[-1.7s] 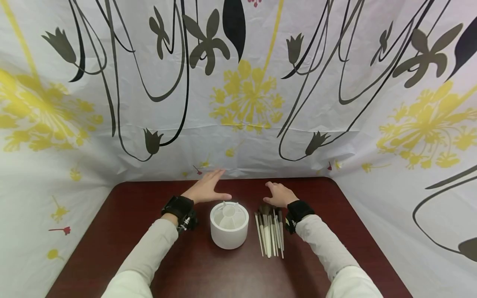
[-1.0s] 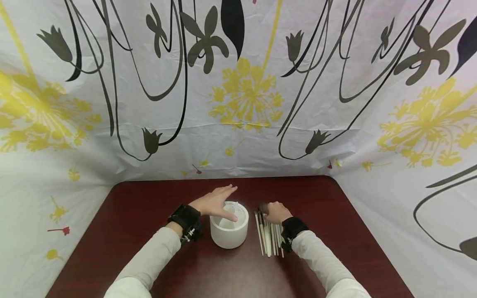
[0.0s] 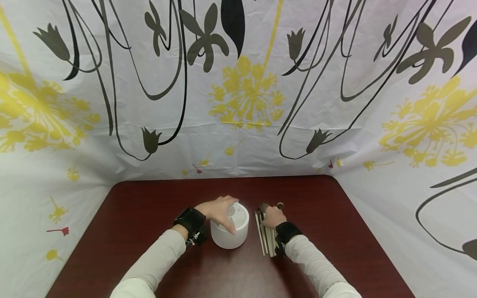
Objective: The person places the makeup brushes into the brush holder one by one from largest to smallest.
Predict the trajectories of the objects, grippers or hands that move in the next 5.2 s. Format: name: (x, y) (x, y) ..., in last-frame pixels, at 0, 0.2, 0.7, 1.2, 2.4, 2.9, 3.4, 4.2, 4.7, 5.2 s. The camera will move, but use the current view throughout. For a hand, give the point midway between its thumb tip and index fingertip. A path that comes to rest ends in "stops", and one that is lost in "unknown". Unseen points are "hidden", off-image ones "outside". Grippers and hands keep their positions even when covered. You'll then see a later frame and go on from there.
large fluffy powder brush: (268, 229) (268, 229) (268, 228) (269, 205) (254, 184) (246, 182) (240, 184) (238, 193) (237, 199) (233, 202)
right hand: (270, 222) (269, 221) (268, 220) (273, 203) (259, 183) (249, 180) (244, 184) (243, 194) (242, 201) (241, 205)

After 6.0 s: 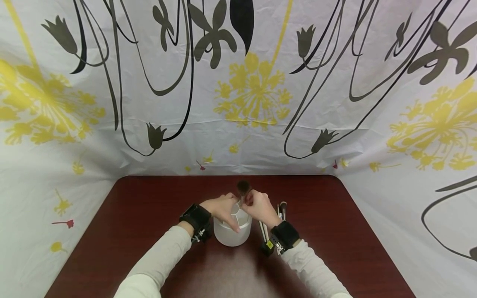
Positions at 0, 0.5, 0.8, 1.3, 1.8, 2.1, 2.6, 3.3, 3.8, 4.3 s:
large fluffy powder brush: (241, 201) (235, 192) stops
left hand: (243, 215) (243, 215) (241, 214) (235, 214) stops
right hand: (247, 204) (267, 202) (276, 203) (288, 212) (289, 222) (288, 224) (290, 224) (290, 224) (290, 222) (290, 215)

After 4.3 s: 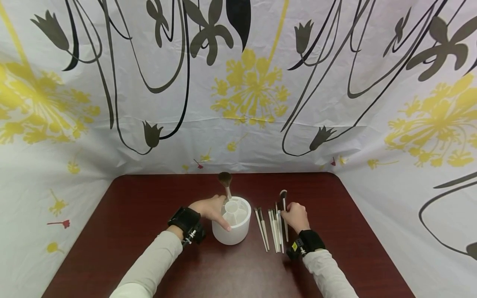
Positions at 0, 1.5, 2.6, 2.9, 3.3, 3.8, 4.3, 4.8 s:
angled tan-tipped contour brush: (285, 215) (279, 198) (259, 187) (254, 185) (247, 186) (245, 192) (243, 197) (243, 200)
right hand: (288, 213) (283, 198) (262, 186) (257, 183) (250, 185) (249, 192) (248, 199) (247, 202)

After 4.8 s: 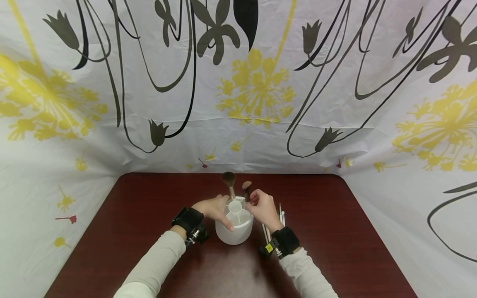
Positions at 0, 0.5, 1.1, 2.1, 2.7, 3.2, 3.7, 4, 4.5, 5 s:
angled tan-tipped contour brush: (247, 199) (236, 196) stops
slim dark-bristled eye brush: (268, 230) (268, 230) (268, 230) (268, 230) (267, 229) (267, 229) (269, 226) (270, 219) (268, 208) (263, 202)
right hand: (251, 203) (261, 199) (288, 203) (273, 221) (271, 226) (272, 226) (270, 222) (272, 215) (270, 206) (266, 199)

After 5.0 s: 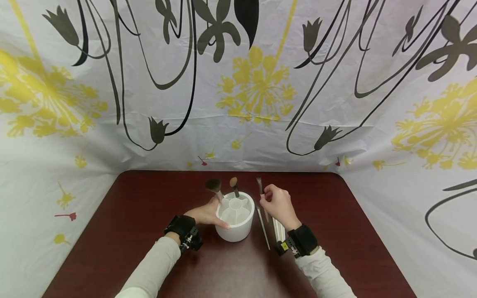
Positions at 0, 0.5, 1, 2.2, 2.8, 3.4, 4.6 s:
slim dark-bristled eye brush: (263, 199) (259, 192) (253, 189) (247, 198) (246, 199) (240, 195) (240, 195)
right hand: (266, 196) (263, 190) (257, 187) (251, 197) (250, 201) (270, 194) (268, 222)

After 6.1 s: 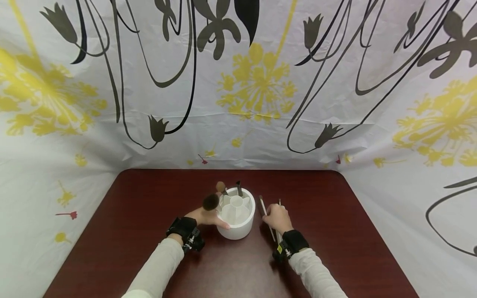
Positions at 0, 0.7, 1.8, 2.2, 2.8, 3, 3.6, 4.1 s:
thin white small-tipped brush: (268, 219) (268, 197) (258, 191) (256, 192) (253, 195) (252, 197) (249, 200) (249, 200)
right hand: (270, 219) (270, 198) (262, 191) (260, 192) (256, 198) (255, 198) (271, 192) (281, 194)

